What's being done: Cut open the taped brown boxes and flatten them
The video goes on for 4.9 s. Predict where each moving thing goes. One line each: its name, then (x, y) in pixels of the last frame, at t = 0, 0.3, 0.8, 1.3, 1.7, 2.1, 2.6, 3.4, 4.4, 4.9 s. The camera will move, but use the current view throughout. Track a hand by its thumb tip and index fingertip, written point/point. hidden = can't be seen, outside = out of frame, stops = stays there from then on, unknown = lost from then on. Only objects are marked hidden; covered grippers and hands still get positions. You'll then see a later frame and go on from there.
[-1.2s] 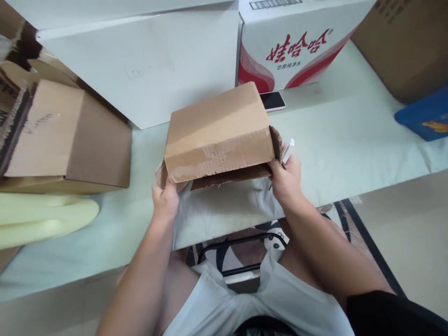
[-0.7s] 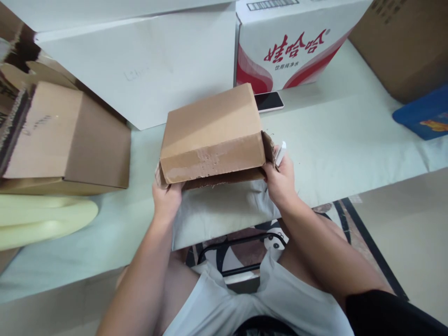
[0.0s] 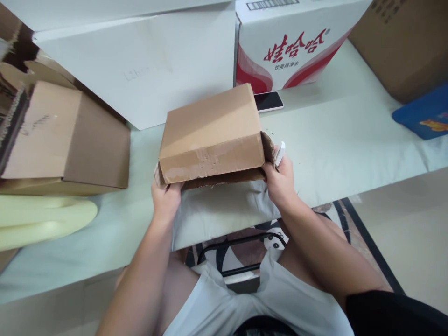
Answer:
right hand: (256, 158)/(263, 160) (256, 157)/(261, 156) (256, 159)/(264, 162) (255, 158)/(265, 162) (255, 161)/(264, 162) (255, 160)/(264, 162) (254, 159)/(264, 162) (255, 159)/(264, 161) (257, 164)/(263, 163) (259, 167)/(262, 162)

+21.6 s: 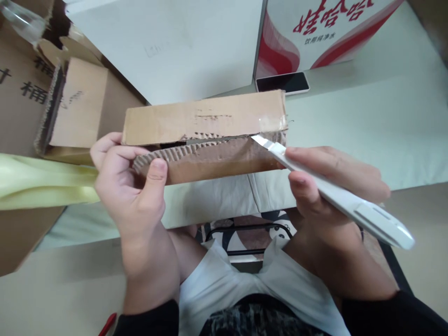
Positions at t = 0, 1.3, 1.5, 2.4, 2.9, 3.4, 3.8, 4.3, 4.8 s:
small brown cardboard box: (206, 138) (195, 115) (195, 117) (254, 139) (239, 147) (223, 145) (202, 147) (175, 123) (176, 123)
white utility knife: (336, 194) (367, 142) (285, 148) hidden hidden hidden hidden (290, 150) (290, 150)
left hand: (165, 164)/(154, 160) (147, 161)/(135, 156) (150, 164)/(134, 159) (210, 195)/(213, 194) (205, 177)/(179, 133) (185, 163)/(158, 123) (141, 164)/(141, 133) (90, 177)/(125, 117) (141, 155)/(145, 156)
right hand: (281, 179)/(277, 157) (334, 134)/(325, 123) (285, 157)/(285, 141) (278, 152)/(278, 159) (279, 159)/(278, 160) (299, 152)/(313, 127) (280, 173)/(267, 131) (235, 203)/(215, 180) (236, 194)/(221, 174)

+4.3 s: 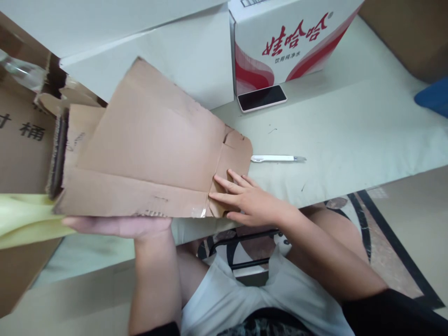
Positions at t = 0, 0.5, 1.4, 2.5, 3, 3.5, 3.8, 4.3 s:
small brown cardboard box: (161, 149) (164, 148) (203, 151) hidden outside stops
left hand: (79, 215)/(113, 153) (133, 182)/(137, 182) (150, 172)/(159, 164) (170, 172)/(174, 192) (201, 177)/(192, 192) (213, 179)/(214, 182) stops
right hand: (228, 216)/(208, 195) (229, 207)/(213, 188) (247, 189)/(251, 190) unknown

